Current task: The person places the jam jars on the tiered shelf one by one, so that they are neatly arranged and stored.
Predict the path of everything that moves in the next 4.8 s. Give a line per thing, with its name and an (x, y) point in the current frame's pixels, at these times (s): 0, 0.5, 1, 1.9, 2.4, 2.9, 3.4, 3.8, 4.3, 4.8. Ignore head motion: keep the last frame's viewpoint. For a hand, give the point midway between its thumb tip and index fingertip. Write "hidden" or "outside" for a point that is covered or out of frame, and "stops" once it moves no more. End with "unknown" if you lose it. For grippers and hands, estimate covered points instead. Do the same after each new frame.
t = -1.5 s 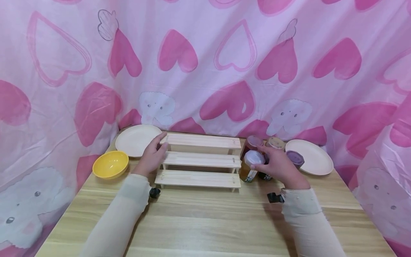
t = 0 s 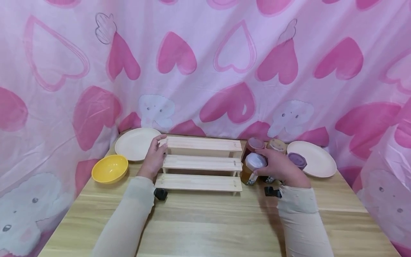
orange jam jar with white lid: (252, 168) (252, 169) (253, 170) (257, 157) (252, 147) (246, 144) (245, 142) (243, 139) (238, 135) (232, 134)
right hand: (255, 163) (255, 166) (256, 167) (262, 150) (259, 136) (253, 133) (251, 130) (246, 127) (239, 123) (233, 122)

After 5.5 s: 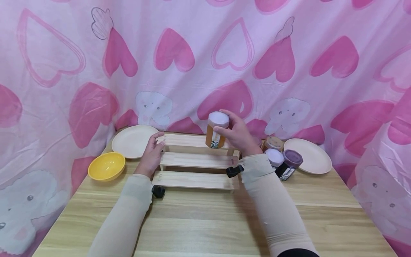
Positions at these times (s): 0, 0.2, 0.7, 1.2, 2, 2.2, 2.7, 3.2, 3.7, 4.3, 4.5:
orange jam jar with white lid: (217, 131) (213, 131) (203, 130) (193, 129) (182, 128) (180, 127) (177, 127) stops
right hand: (217, 119) (213, 119) (202, 118) (192, 117) (179, 115) (176, 115) (173, 114) (172, 114) (172, 117) (189, 125) (195, 127)

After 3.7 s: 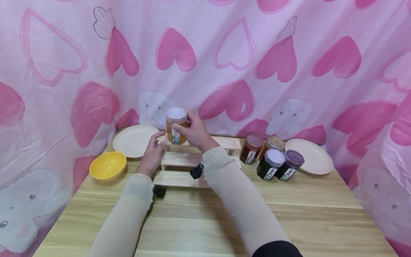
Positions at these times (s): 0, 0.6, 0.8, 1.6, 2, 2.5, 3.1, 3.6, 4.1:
dark jam jar with white lid: (270, 164) (270, 164) (270, 164) (270, 164) (270, 164) (270, 164) (267, 164) (260, 167) (261, 167)
right hand: (173, 117) (190, 125) (197, 127) (246, 133) (264, 135) (273, 145) (271, 151) (265, 160) (264, 159)

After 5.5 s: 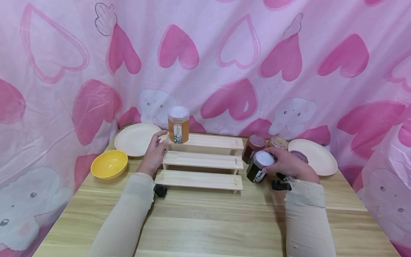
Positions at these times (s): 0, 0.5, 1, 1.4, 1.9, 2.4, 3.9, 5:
dark jam jar with white lid: (259, 167) (262, 163) (260, 150) (252, 145) (247, 140) (245, 136) (234, 131) (232, 129)
right hand: (263, 163) (266, 159) (267, 144) (259, 134) (255, 129) (253, 128) (244, 128) (241, 128)

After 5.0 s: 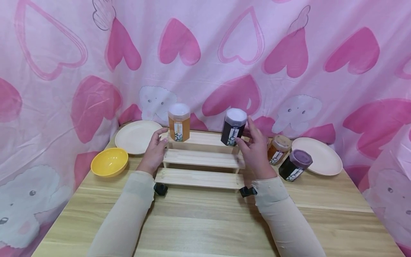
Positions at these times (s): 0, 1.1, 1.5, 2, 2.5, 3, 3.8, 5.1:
dark jam jar with purple lid: (295, 166) (295, 166) (295, 166) (295, 166) (293, 166) (280, 169) (263, 169) (257, 156)
right hand: (243, 127) (268, 120) (293, 126) (297, 146) (296, 158) (281, 162) (268, 163) (261, 147)

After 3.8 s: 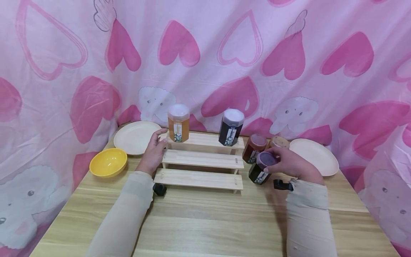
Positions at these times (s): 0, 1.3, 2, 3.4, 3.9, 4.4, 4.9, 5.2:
dark jam jar with purple lid: (262, 168) (256, 156) (236, 158) (211, 153) (207, 152) (204, 151) stops
right hand: (266, 164) (260, 148) (238, 149) (214, 148) (211, 148) (208, 147) stops

